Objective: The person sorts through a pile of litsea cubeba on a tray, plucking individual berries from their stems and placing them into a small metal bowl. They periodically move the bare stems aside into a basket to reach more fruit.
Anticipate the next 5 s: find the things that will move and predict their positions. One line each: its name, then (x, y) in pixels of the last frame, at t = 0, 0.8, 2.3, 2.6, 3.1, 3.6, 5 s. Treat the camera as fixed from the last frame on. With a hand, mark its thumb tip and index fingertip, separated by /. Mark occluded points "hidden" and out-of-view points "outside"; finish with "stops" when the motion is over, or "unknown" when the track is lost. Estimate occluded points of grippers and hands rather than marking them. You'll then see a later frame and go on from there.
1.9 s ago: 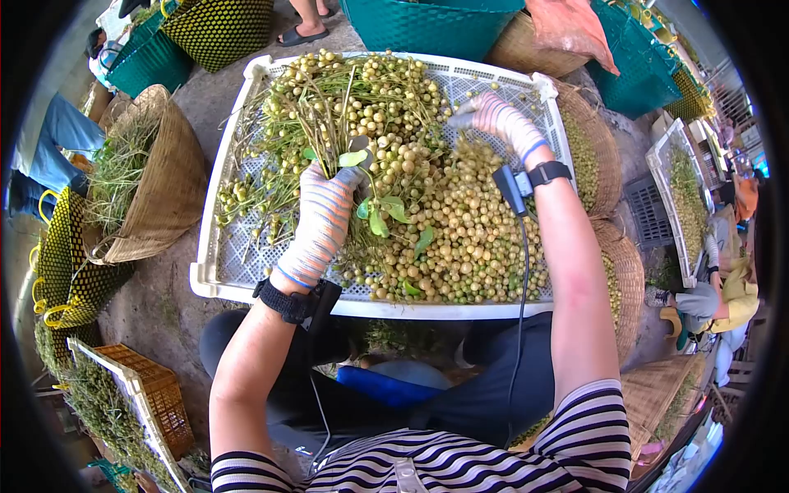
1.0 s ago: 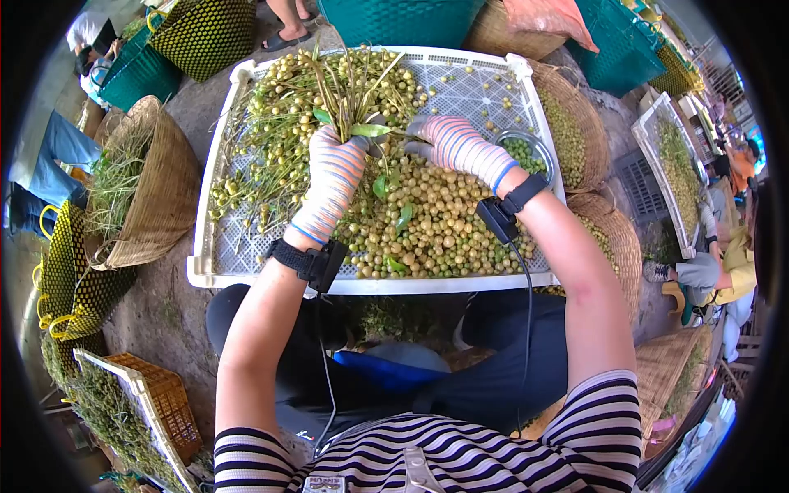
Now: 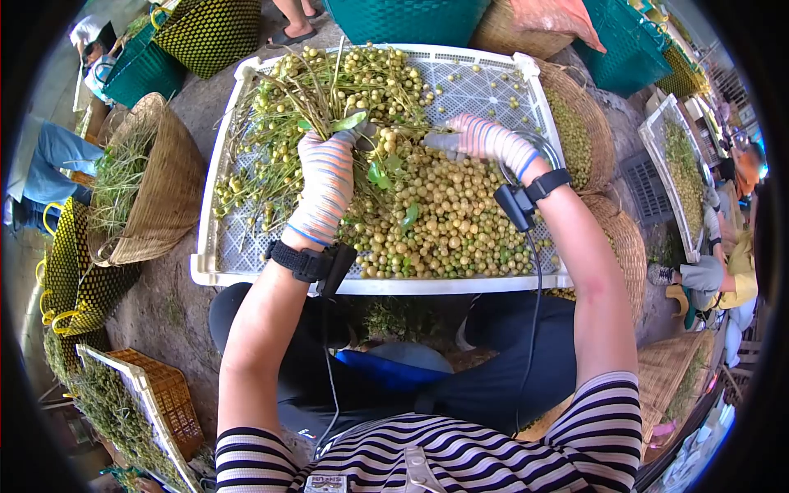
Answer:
bundle of leafy litsea stems: (327, 126) (318, 127) (311, 119) (342, 120) (348, 128) (373, 138) (415, 95)
left hand: (356, 126)/(357, 113) (333, 125)/(349, 117) (335, 133)/(346, 111) (381, 133)/(379, 112) (383, 149)/(388, 137) (399, 156)/(400, 144) (443, 111)/(444, 105)
right hand: (429, 142)/(441, 142) (454, 134)/(458, 125) (404, 65)/(406, 58) (392, 143)/(396, 129) (402, 174)/(396, 141) (412, 182)/(396, 179) (500, 143)/(487, 134)

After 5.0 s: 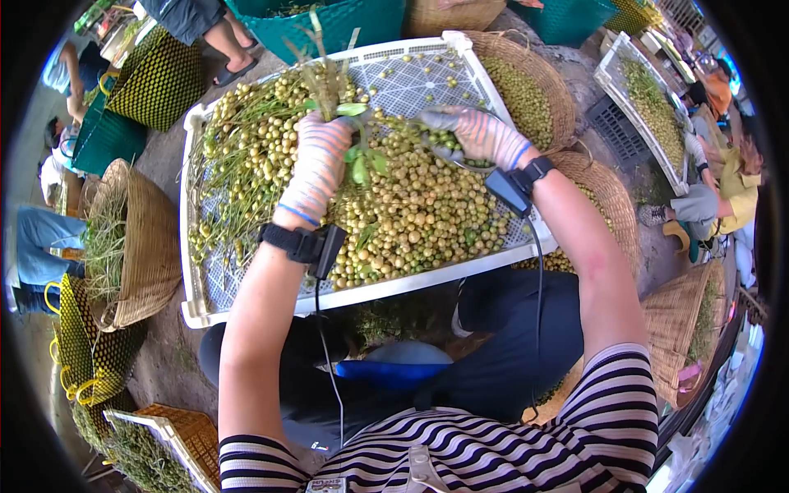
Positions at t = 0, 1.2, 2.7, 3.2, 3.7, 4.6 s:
bundle of leafy litsea stems: (328, 108) (402, 104) (384, 95) (370, 104) (350, 105) (327, 113)
left hand: (358, 116)/(359, 109) (405, 109)/(418, 108) (417, 103)/(415, 101) (406, 106)/(403, 107) (386, 105)/(385, 104) (358, 105)/(357, 105)
right hand: (427, 129)/(416, 124) (466, 132)/(472, 122) (452, 127)/(436, 111) (455, 138)/(442, 131) (447, 147)/(436, 148) (460, 146)/(436, 140)

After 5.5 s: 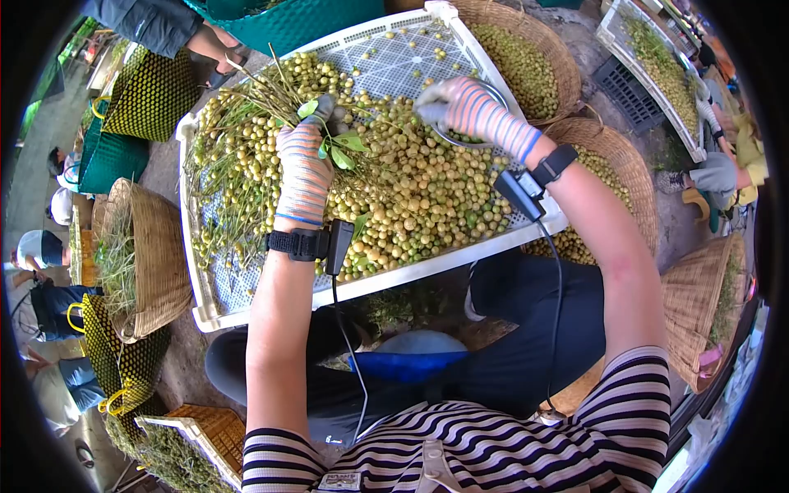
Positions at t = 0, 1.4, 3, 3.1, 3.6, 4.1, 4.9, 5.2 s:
bundle of leafy litsea stems: (298, 116) (286, 146) (142, 398) (166, 388) (250, 385) hidden hidden hidden
left hand: (326, 103)/(325, 102) (310, 125)/(311, 125) (151, 397)/(145, 386) (174, 384)/(170, 375) (250, 375)/(240, 367) (231, 248)/(235, 227) (301, 252)/(300, 232) (286, 253)/(286, 242)
right hand: (427, 112)/(425, 105) (410, 109)/(407, 124) (243, 234)/(233, 231) (249, 236)/(239, 231) (222, 179)/(213, 180) (241, 261)/(249, 248) (334, 234)/(343, 228) (354, 186)/(357, 176)

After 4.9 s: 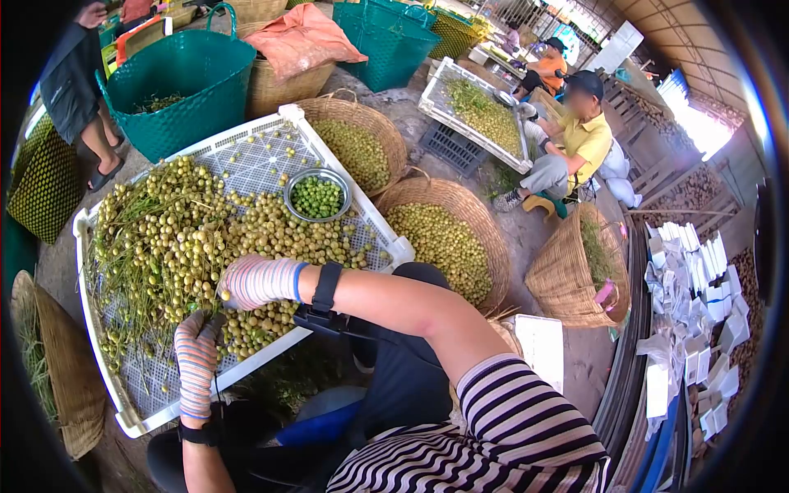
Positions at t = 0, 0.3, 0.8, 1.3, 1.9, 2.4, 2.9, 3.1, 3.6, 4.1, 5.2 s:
left hand: (211, 325)/(205, 309) (200, 324)/(197, 317) (269, 389)/(267, 387) (274, 401)/(271, 394) (207, 363)/(207, 356) (165, 311)/(169, 314) (182, 301)/(181, 296) (183, 301)/(181, 295) (170, 307)/(167, 299) (66, 392)/(59, 374) (91, 429)/(77, 413)
right hand: (236, 302)/(241, 298) (244, 261)/(244, 254) (221, 261)/(227, 255) (147, 318)/(141, 317) (88, 264)/(90, 256) (150, 317)/(147, 292) (197, 310)/(200, 300) (211, 301)/(208, 293) (224, 287)/(212, 279) (208, 251)/(211, 244) (117, 316)/(114, 314)

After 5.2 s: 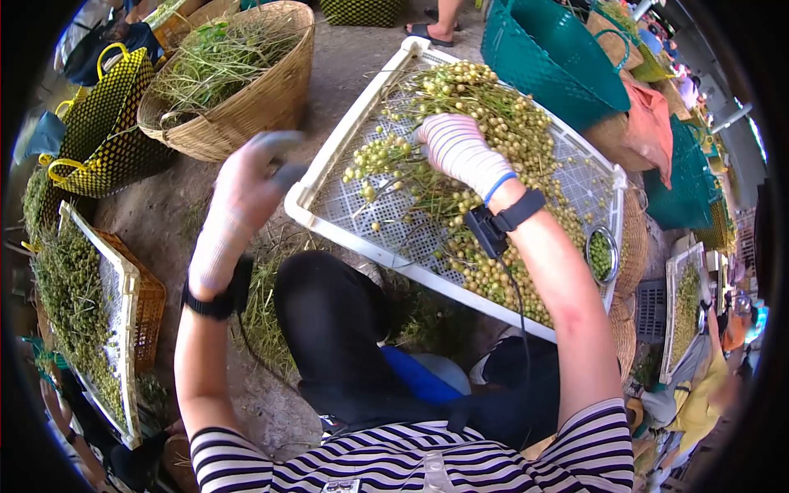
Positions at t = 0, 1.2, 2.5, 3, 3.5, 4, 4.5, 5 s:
long green litsea sprig: hidden hidden hidden (546, 197) (540, 188) (542, 190) (525, 187) (526, 186)
left hand: (299, 169)/(298, 141) (575, 229)/(571, 224) (571, 220)/(567, 217) (559, 213)/(559, 206) (560, 204)/(556, 200) (566, 208)/(565, 206) (557, 205)/(555, 200) (556, 204)/(553, 197)
right hand: (437, 148)/(430, 142) (585, 230)/(583, 220) (543, 248)/(543, 247) (563, 242)/(561, 235) (565, 232)/(570, 241) (544, 236)/(539, 214) (554, 229)/(558, 228) (558, 230)/(560, 224)

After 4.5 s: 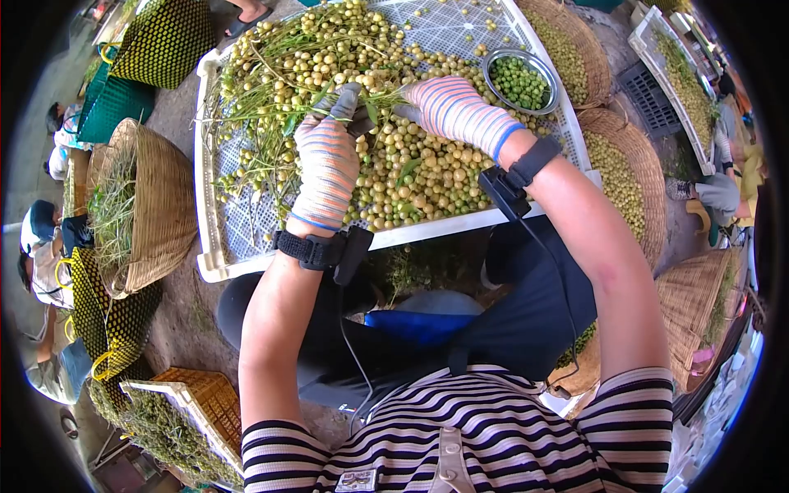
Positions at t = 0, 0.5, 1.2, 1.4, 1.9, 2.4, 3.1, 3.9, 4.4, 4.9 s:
long green litsea sprig: (314, 111) (316, 107) (264, 122) (263, 124) (142, 192) (149, 201) (289, 126) (277, 111) (294, 94) (291, 95)
left hand: (353, 97)/(353, 91) (352, 96)/(350, 90) (286, 93)/(291, 90) (285, 101)/(295, 95) (156, 177)/(170, 168) (169, 188)/(178, 190) (311, 124)/(297, 88) (318, 102)/(331, 104) (337, 95)/(354, 88) (338, 93)/(351, 90)
right hand: (401, 110)/(414, 101) (409, 106)/(415, 95) (427, 93)/(444, 83) (389, 111)/(384, 75) (357, 123)/(344, 104) (268, 159)/(286, 152) (374, 126)/(389, 118) (363, 109)/(364, 102) (331, 144)/(329, 143) (387, 130)/(382, 127)

